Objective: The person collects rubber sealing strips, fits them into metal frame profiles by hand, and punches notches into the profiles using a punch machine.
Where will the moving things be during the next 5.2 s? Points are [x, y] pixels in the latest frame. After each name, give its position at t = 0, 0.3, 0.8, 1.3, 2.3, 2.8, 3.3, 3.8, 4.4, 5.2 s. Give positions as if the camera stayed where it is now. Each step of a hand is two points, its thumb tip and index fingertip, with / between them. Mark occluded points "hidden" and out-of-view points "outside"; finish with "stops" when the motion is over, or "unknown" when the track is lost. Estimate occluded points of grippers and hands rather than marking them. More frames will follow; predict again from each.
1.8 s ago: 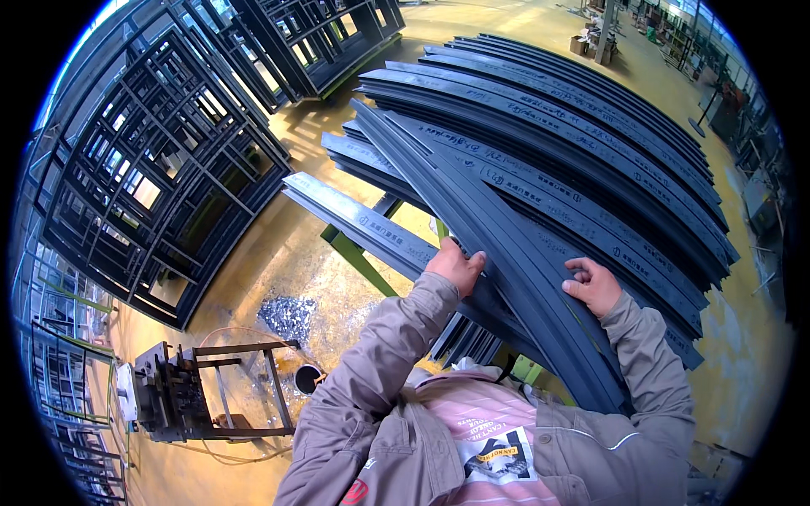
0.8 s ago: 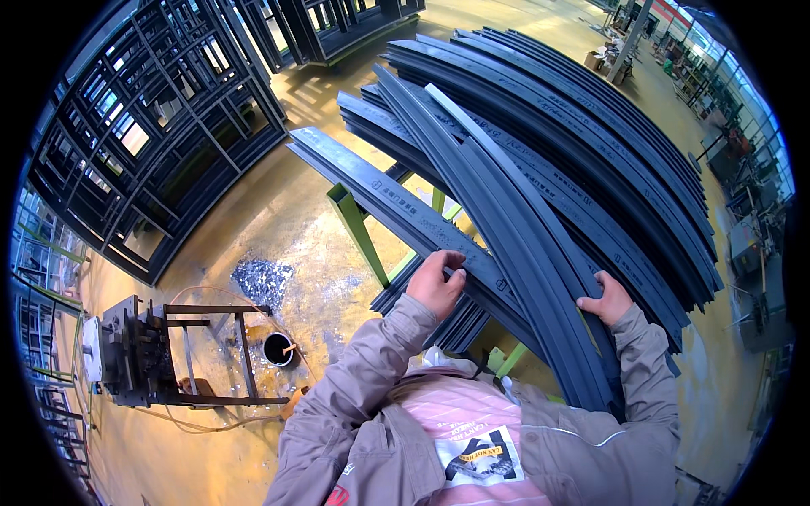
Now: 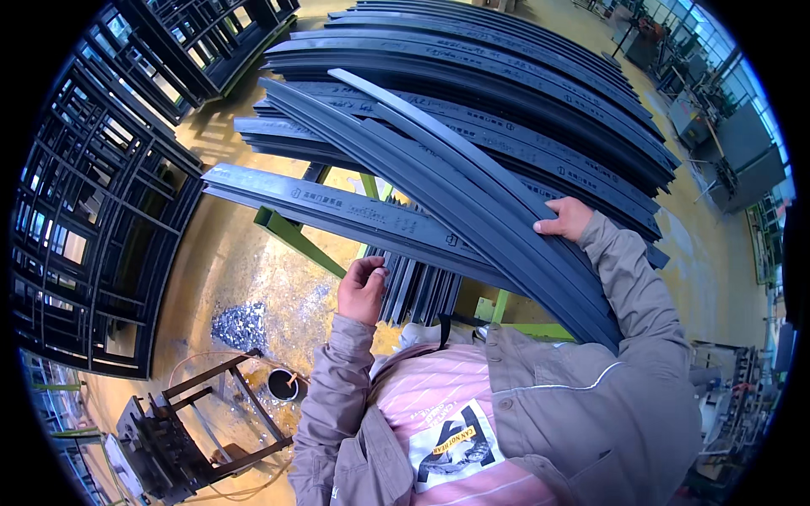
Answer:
short dark grey metal profile: hidden hidden hidden [492, 202] [492, 202] [492, 202] [492, 202] [492, 202] [465, 193] [479, 198]
long dark grey metal profile: [525, 196] [529, 206] [493, 211] [457, 221] [487, 240] [487, 240] [487, 240] [487, 240] [473, 252] [479, 231]
bunch of long dark grey metal profiles: [487, 228] [487, 228] [487, 228] [442, 233] [495, 305] [442, 243] [432, 235] [458, 256] [452, 258] [455, 248]
left hand: [371, 277]/[372, 269] [361, 291]/[364, 284] [435, 282]/[435, 273] [359, 195]/[345, 200] [333, 145]/[339, 147] [346, 157]/[345, 160] [341, 161]/[339, 167] [375, 174]/[383, 182] [377, 158]/[383, 160] [345, 162]/[331, 164]
right hand: [524, 232]/[525, 223] [536, 235]/[532, 218] [505, 241]/[509, 222] [451, 248]/[451, 220] [456, 267]/[468, 251] [467, 271]/[468, 244] [439, 262]/[437, 218] [427, 248]/[421, 209] [461, 231]/[488, 197] [502, 250]/[504, 221]

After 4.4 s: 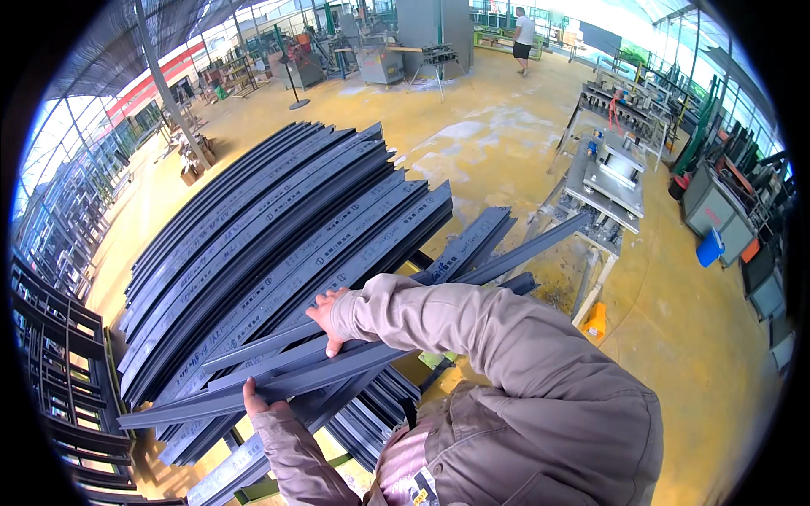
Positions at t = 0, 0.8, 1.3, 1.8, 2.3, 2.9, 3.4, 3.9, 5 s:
short dark grey metal profile: [297, 333] [310, 322] [300, 310] [305, 310] [315, 301] [242, 385] outside hidden hidden
short dark grey metal profile: hidden [315, 335] [316, 331] [329, 326] [338, 320] [252, 395] outside outside outside
long dark grey metal profile: [354, 344] [300, 367] [300, 367] [300, 367] [300, 367] [300, 367] hidden hidden hidden
bunch of long dark grey metal profiles: [342, 369] [329, 369] [306, 376] [306, 376] [306, 376] [306, 376] hidden hidden hidden
left hand: [247, 369]/[253, 364] [237, 394]/[233, 403] [253, 401]/[231, 411] [240, 364]/[223, 370] [231, 347]/[226, 355] [281, 367]/[256, 345] outside outside outside
right hand: [329, 348]/[317, 309] [359, 325]/[342, 307] [364, 308]/[353, 289] [377, 297]/[369, 277] [390, 304]/[374, 279] [317, 318]/[294, 315] outside outside unknown

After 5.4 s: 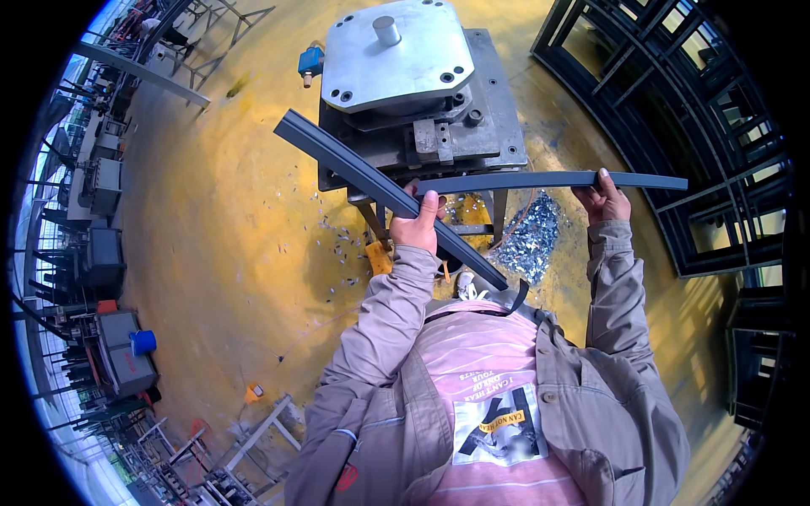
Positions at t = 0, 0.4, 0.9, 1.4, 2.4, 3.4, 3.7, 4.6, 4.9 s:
short dark grey metal profile: [554, 178] [583, 178] [573, 169] [575, 136] [562, 160] [462, 155] [463, 155] [462, 148] [570, 143]
short dark grey metal profile: [395, 197] [358, 225] [362, 245] [362, 244] [361, 246] [292, 213] [292, 215] [327, 227] [310, 244]
left hand: [415, 192]/[410, 185] [377, 212]/[376, 211] [374, 229]/[376, 229] [379, 232]/[379, 231] [380, 233]/[380, 233] [288, 198]/[282, 189] [288, 199]/[280, 192] [272, 217]/[274, 214] [251, 248]/[256, 236]
right hand: [596, 167]/[591, 171] [622, 177]/[614, 180] [612, 163]/[605, 168] [612, 123]/[604, 128] [596, 157]/[586, 160] [598, 154]/[604, 148] [600, 153]/[605, 148] [509, 160]/[499, 136] [612, 168]/[609, 144]

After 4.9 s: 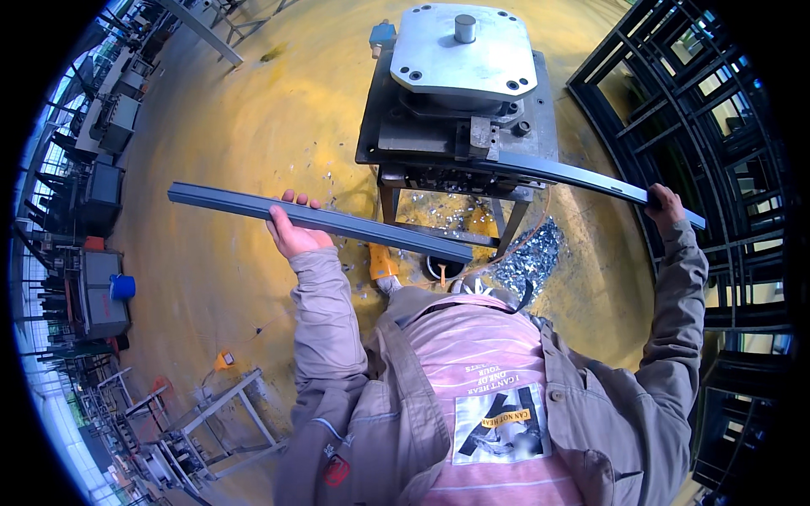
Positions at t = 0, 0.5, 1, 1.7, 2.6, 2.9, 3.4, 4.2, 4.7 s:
short dark grey metal profile: [589, 180] [684, 236] [690, 296] [680, 284] [648, 219] [613, 191] [608, 200] [613, 196] [685, 230]
short dark grey metal profile: [323, 220] [556, 246] [616, 229] [605, 216] [552, 179] [505, 148] [484, 144] [488, 152] [579, 184]
left hand: [263, 211]/[270, 201] [526, 260]/[533, 227] [547, 216]/[560, 201] [540, 204]/[554, 190] [482, 203]/[482, 201] [369, 164]/[374, 171] [354, 166]/[360, 172] [356, 167]/[361, 173] [487, 233]/[482, 228]
right hand: [623, 210]/[625, 187] [597, 241]/[605, 215] [681, 273]/[675, 272] [672, 265]/[667, 264] [636, 204]/[631, 204] [577, 188]/[572, 191] [590, 192]/[581, 196] [587, 183]/[582, 186] [668, 204]/[661, 207]

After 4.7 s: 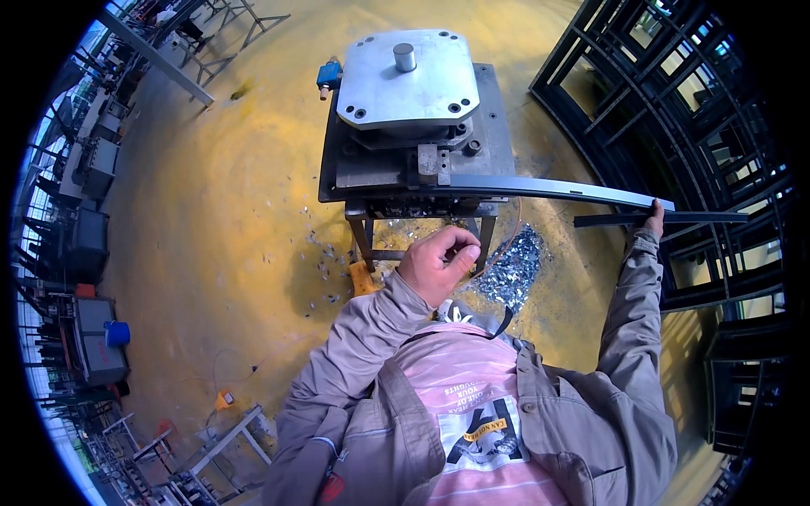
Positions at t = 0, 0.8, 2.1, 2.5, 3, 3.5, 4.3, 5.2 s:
short dark grey metal profile: [664, 218] [654, 113] [415, 108] stops
short dark grey metal profile: [551, 188] [604, 50] [414, 112] stops
left hand: [459, 253]/[454, 247] [541, 219]/[538, 192] [418, 268]/[428, 289] [426, 284]/[425, 297] [411, 394]/[409, 396] [400, 440]/[402, 437] [399, 449]/[402, 448] [404, 483]/[406, 483]
right hand: [646, 193]/[639, 196] [603, 147]/[596, 117] [495, 163]/[509, 118] [470, 358]/[488, 348] outside outside outside outside

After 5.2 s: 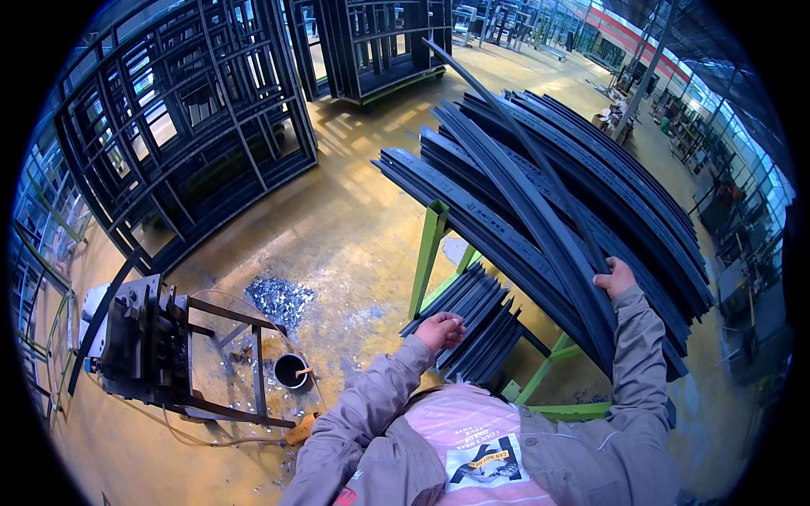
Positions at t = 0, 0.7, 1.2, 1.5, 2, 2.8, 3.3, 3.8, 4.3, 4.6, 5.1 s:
long dark grey metal profile: [582, 228] [459, 284] [469, 277] [491, 278] [449, 263] [363, 256] [146, 277] [148, 323] [202, 209] [189, 202] [180, 202]
bunch of long dark grey metal profiles: [563, 247] [518, 282] [486, 255] [516, 269] [548, 238] [540, 217] [540, 217] hidden hidden hidden hidden
left hand: [444, 319]/[448, 318] [447, 257]/[443, 256] [465, 260]/[461, 252] [489, 271]/[491, 262] [451, 267]/[448, 259] [348, 239]/[376, 227] [176, 291]/[203, 266] [170, 476]/[170, 466] [182, 297]/[186, 297] [169, 296]/[170, 301] [161, 298]/[163, 304]
right hand: [585, 270]/[591, 256] [517, 313]/[535, 297] [479, 270]/[494, 256] [507, 290]/[522, 272] [537, 249]/[550, 234] [449, 323]/[444, 327] [312, 326]/[306, 300] [262, 205]/[248, 195] [266, 127]/[254, 138] [246, 126]/[236, 135] [226, 132]/[218, 141]

